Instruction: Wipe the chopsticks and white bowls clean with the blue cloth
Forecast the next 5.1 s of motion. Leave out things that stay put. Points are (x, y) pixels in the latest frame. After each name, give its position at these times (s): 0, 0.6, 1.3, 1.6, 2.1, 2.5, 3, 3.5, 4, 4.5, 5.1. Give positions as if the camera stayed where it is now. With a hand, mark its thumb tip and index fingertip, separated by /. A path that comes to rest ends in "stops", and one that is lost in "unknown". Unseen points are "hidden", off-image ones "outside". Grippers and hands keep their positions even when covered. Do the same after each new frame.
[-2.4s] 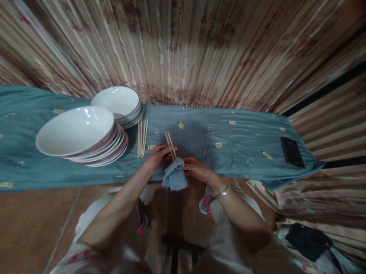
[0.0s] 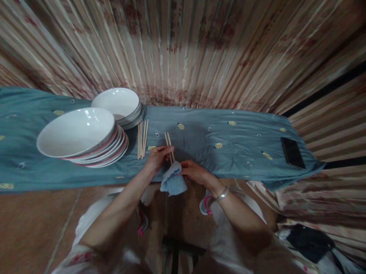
blue cloth: (173, 180) (173, 176) (176, 179) (180, 184) (189, 165) (198, 170) (196, 173) (191, 172) (193, 170) (195, 167) hidden
pair of wooden chopsticks: (172, 157) (175, 158) (169, 148) (163, 147) (171, 151) (177, 153) (182, 154) (181, 153) (185, 149) (190, 150) (192, 148)
left hand: (177, 148)/(173, 150) (180, 148)/(174, 153) (172, 139)/(168, 141) (163, 134)/(160, 138) (173, 140)/(170, 142) (181, 143)/(177, 146) (185, 145)/(183, 149) (186, 146)/(182, 152) (188, 142)/(184, 146) (193, 141)/(189, 144) (194, 142)/(190, 146)
right hand: (173, 174)/(176, 176) (174, 170)/(177, 173) (174, 173)/(178, 175) (179, 178)/(179, 180) (190, 162)/(184, 156) (187, 154)/(186, 166) (182, 160)/(181, 165) (181, 161)/(181, 163) (186, 156)/(186, 158) (189, 154)/(188, 155) (190, 153)/(191, 155)

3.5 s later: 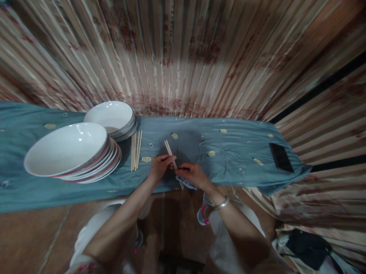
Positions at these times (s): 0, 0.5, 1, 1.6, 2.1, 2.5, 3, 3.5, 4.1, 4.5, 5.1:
blue cloth: (185, 183) (187, 180) (189, 177) hidden hidden hidden hidden hidden hidden (193, 165) (185, 159)
pair of wooden chopsticks: (174, 164) (178, 159) (182, 160) (184, 158) (184, 157) (203, 149) (214, 149) stops
left hand: (179, 156)/(175, 162) (181, 153)/(178, 156) (186, 152)/(183, 154) (187, 152)/(184, 156) (189, 152)/(186, 155) (191, 157)/(188, 152) (183, 160)/(181, 155) (165, 163)/(168, 158) (145, 162)/(145, 153) (143, 165)/(144, 155) (143, 165)/(147, 159)
right hand: (175, 171)/(176, 173) (181, 166)/(181, 168) (184, 164)/(182, 165) (184, 163)/(186, 164) (188, 163)/(188, 164) (203, 153)/(203, 153) (212, 151)/(215, 152) unknown

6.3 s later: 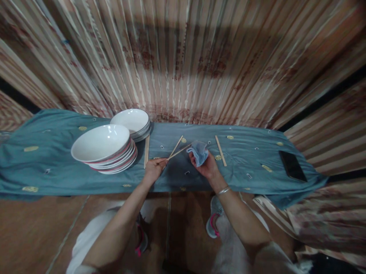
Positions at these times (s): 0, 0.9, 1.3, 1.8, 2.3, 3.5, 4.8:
blue cloth: (198, 152) (191, 152) (187, 151) (189, 151) hidden (200, 146) (195, 149)
pair of wooden chopsticks: (173, 155) (191, 141) (192, 144) (192, 146) (188, 144) (198, 150) (197, 147)
left hand: (168, 160)/(169, 161) (185, 158)/(186, 160) (183, 161)/(187, 162) (189, 164)/(192, 166) (188, 161)/(187, 166) (193, 166)/(194, 171) (191, 162)/(189, 166)

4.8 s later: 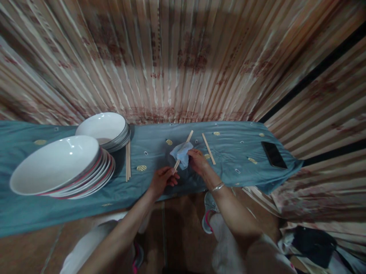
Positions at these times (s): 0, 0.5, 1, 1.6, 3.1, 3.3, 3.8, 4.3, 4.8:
blue cloth: (181, 154) (194, 145) (178, 158) (179, 157) (185, 151) (179, 156) (178, 158) (195, 145) (188, 149)
right hand: (183, 151)/(186, 153) (196, 142)/(197, 144) (181, 154)/(183, 157) (180, 153)/(183, 156) (186, 149)/(190, 150) (180, 154)/(183, 156) (179, 154)/(182, 155) (197, 143)/(199, 145) (191, 145)/(193, 148)

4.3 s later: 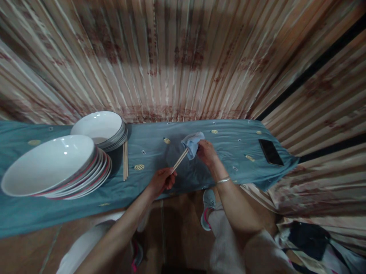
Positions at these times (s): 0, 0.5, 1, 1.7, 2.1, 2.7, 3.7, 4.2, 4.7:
blue cloth: (193, 144) (186, 147) (175, 158) (173, 159) (183, 152) (196, 143) (173, 160) (175, 161) (167, 177)
pair of wooden chopsticks: (182, 158) (182, 153) (178, 149) (177, 148) (178, 150) (184, 159) (177, 148) (177, 149) (163, 167)
left hand: (175, 168)/(176, 176) (174, 167)/(174, 176) (173, 164)/(172, 173) (173, 165)/(172, 171) (174, 166)/(175, 172) (178, 171)/(178, 179) (174, 165)/(174, 172) (169, 162)/(168, 168) (161, 159)/(162, 160)
right hand: (195, 142)/(197, 143) (188, 144)/(191, 146) (175, 154)/(179, 156) (173, 156)/(176, 158) unknown

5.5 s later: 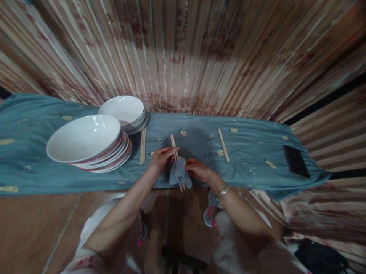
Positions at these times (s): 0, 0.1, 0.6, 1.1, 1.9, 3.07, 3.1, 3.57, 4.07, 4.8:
blue cloth: (180, 173) (180, 173) (181, 170) (181, 172) (182, 175) (179, 183) (179, 183) (182, 172) (180, 180) (184, 177)
pair of wooden chopsticks: (177, 162) (177, 162) (181, 165) (171, 157) (178, 163) (170, 157) (171, 157) (180, 164) (173, 159) (178, 160)
left hand: (179, 149)/(179, 149) (179, 149)/(179, 149) (184, 152)/(182, 154) (173, 145)/(169, 147) (181, 150)/(179, 151) (173, 144)/(167, 148) (173, 145)/(168, 148) (182, 152)/(179, 153) (176, 147)/(171, 149) (179, 149)/(179, 149)

